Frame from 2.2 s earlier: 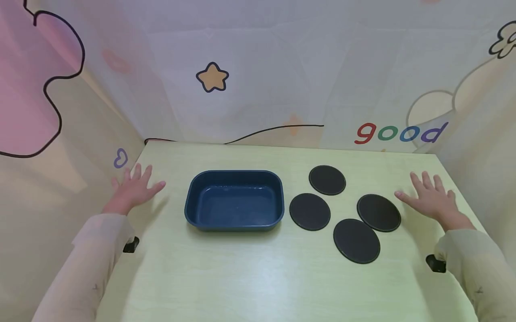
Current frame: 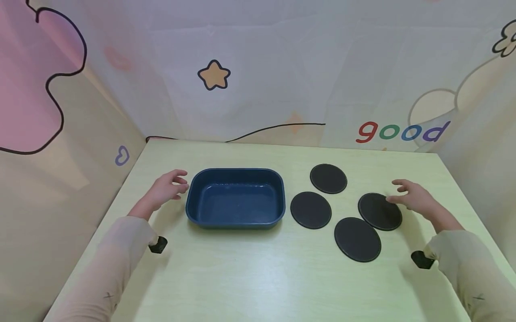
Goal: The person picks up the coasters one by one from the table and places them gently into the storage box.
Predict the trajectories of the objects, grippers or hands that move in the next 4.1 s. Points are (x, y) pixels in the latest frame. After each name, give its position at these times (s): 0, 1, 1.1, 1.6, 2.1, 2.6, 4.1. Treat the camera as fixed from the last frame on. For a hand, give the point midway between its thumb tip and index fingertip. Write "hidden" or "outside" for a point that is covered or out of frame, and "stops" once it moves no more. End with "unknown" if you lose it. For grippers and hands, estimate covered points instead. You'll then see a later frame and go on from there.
right hand: (382, 188) (379, 199) (379, 200) (379, 203) (380, 206) (380, 207) (389, 197)

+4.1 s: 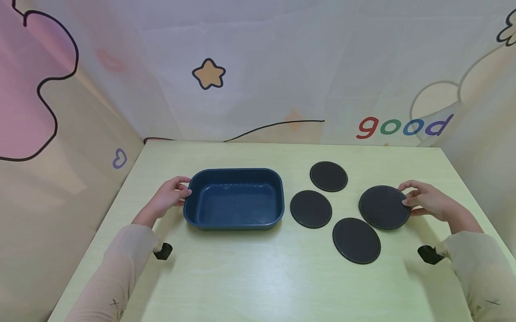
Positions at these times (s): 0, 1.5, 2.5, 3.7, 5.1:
black round coaster: (385, 207) (350, 185) (322, 182) (284, 185) (238, 193)
right hand: (391, 195) (361, 173) (335, 170) (297, 171) (254, 178)

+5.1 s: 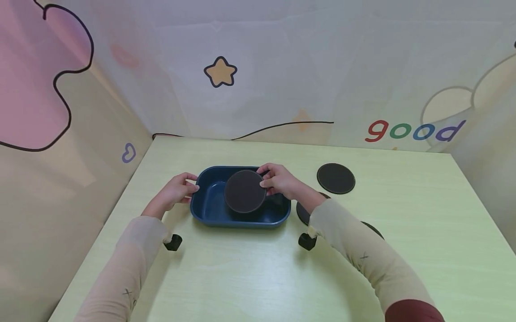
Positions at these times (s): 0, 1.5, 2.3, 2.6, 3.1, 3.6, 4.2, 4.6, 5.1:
black round coaster: (245, 191) (238, 205) stops
right hand: (261, 177) (254, 192) (261, 179) (268, 177) (282, 174) (296, 173) (311, 183) (317, 189) (321, 195)

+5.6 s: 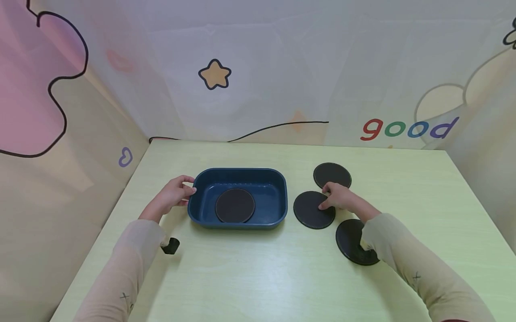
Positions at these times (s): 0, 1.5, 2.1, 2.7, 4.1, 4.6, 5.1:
black round coaster: (314, 210) (313, 211) (311, 212) (312, 211) (318, 195) (308, 179) (280, 177)
right hand: (319, 197) (315, 200) (316, 201) (317, 200) (330, 181) (321, 166) (294, 165)

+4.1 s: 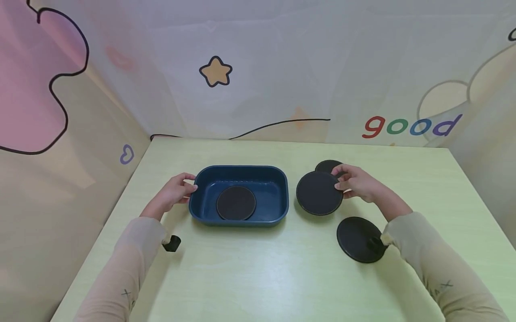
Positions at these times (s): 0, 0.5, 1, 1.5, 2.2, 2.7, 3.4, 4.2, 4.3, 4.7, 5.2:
black round coaster: (319, 193) (310, 177) (281, 175) (256, 182) (239, 196) (236, 200) stops
right hand: (331, 179) (322, 164) (296, 163) (272, 170) (255, 183) (252, 187) (253, 191) (252, 188) (253, 186) (255, 183) (263, 171)

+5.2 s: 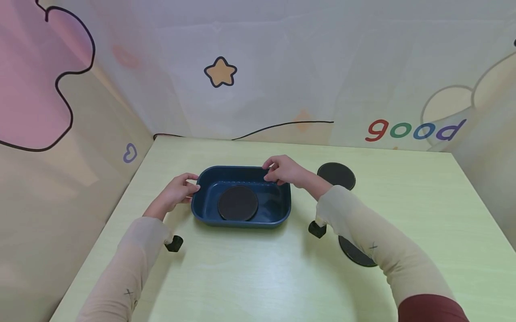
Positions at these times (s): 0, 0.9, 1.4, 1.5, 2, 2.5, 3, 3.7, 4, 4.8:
right hand: (266, 172) (300, 160) (316, 162) (318, 164) (327, 168) (333, 170) (335, 173) (338, 175) (338, 175) (336, 179)

